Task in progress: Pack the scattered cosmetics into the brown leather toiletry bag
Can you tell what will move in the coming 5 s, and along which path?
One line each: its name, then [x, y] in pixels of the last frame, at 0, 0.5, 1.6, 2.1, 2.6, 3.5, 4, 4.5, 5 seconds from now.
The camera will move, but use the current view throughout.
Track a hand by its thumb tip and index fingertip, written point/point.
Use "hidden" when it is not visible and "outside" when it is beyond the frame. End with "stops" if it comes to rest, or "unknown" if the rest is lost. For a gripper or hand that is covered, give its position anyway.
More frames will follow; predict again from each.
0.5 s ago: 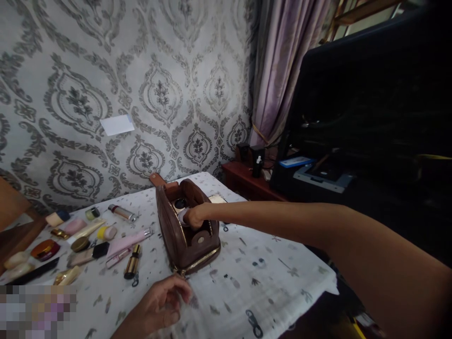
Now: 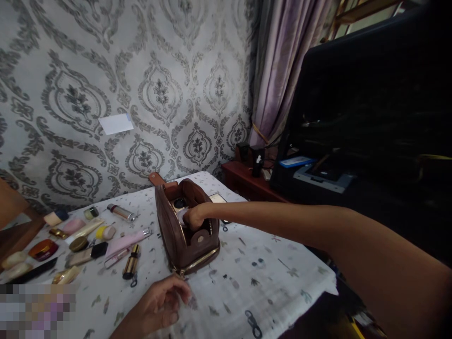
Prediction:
black and gold bottle: [131, 262] [131, 262] [131, 262] [131, 262] [131, 262] [126, 257] [107, 277] [79, 306] [79, 306]
pink tube with silver cap: [127, 242] [127, 242] [127, 242] [127, 242] [127, 242] [127, 242] [133, 239] [116, 256] [110, 264]
left hand: [175, 317]/[189, 297] [174, 319]/[189, 298] [176, 317]/[189, 295] [179, 314]/[188, 294] [165, 271]/[165, 273] [132, 258]/[130, 251] [142, 251]/[141, 230] [129, 270]/[138, 262] [126, 234]/[136, 219]

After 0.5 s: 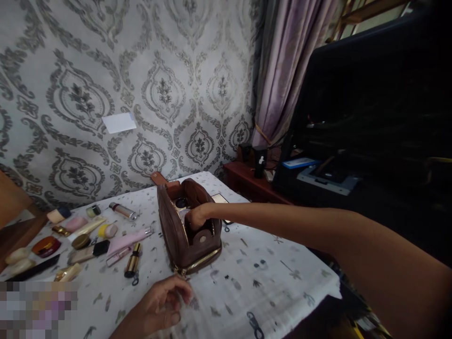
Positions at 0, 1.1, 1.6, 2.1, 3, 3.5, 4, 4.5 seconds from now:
black and gold bottle: [133, 260] [133, 260] [133, 260] [133, 260] [129, 256] [110, 275] [82, 303] [82, 303]
pink tube with silver cap: [129, 240] [129, 240] [129, 240] [129, 240] [129, 240] [135, 238] [119, 254] [113, 262]
left hand: [177, 318]/[191, 298] [178, 316]/[191, 295] [181, 314]/[190, 294] [167, 270]/[167, 272] [133, 257]/[132, 250] [144, 250]/[143, 229] [131, 269]/[140, 261] [128, 232]/[138, 218]

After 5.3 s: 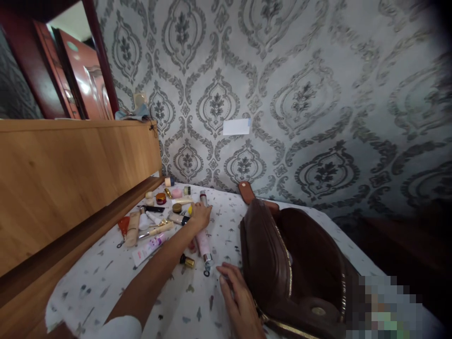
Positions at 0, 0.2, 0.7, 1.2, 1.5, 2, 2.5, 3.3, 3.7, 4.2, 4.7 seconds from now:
white bottle with silver cap: [144, 220] [144, 220] [144, 220] hidden hidden hidden [157, 211] [178, 233] stops
left hand: [207, 213]/[209, 209] [211, 216]/[209, 209] [212, 215]/[208, 210] [167, 209]/[166, 204] [144, 214]/[141, 212] [150, 224]/[147, 217] [162, 215]/[161, 206] [163, 220]/[163, 223] [176, 222]/[183, 216] [167, 218]/[173, 215] [130, 234]/[133, 224]

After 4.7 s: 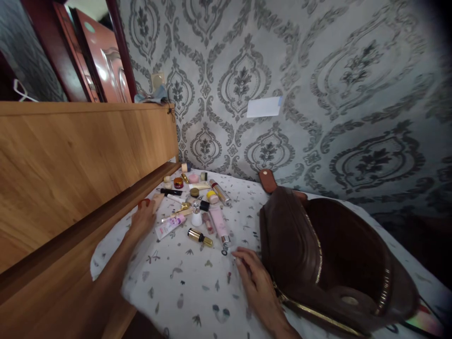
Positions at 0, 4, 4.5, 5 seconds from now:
beige bottle with navy cap: [186, 167] [191, 168] [198, 168] [211, 183]
large beige tube: [155, 204] hidden hidden [149, 217]
left hand: [153, 214]/[155, 205] [193, 171]/[191, 167] [201, 170]/[200, 161] [209, 191]/[215, 175]

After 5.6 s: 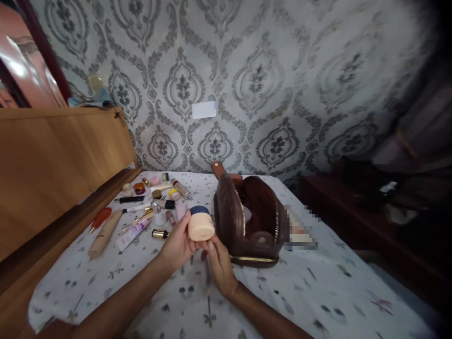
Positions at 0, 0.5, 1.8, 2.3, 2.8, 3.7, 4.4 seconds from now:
beige bottle with navy cap: [201, 224] [201, 232] [304, 201] [264, 210] hidden hidden [252, 225]
left hand: [192, 209]/[207, 218] [194, 225]/[197, 215] [255, 263]/[276, 250] [248, 265]/[267, 254] stops
right hand: [208, 240]/[201, 247] [207, 246]/[202, 235] [306, 199]/[298, 187] [260, 215]/[258, 200] [253, 231]/[244, 216] [257, 220]/[250, 216] [268, 222]/[262, 224]

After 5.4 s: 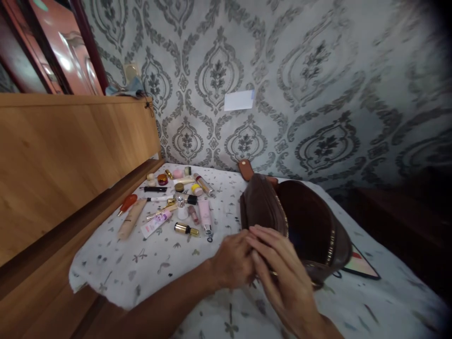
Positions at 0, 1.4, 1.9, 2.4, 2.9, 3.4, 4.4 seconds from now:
right hand: [256, 254]/[245, 241] [219, 252]/[213, 241] stops

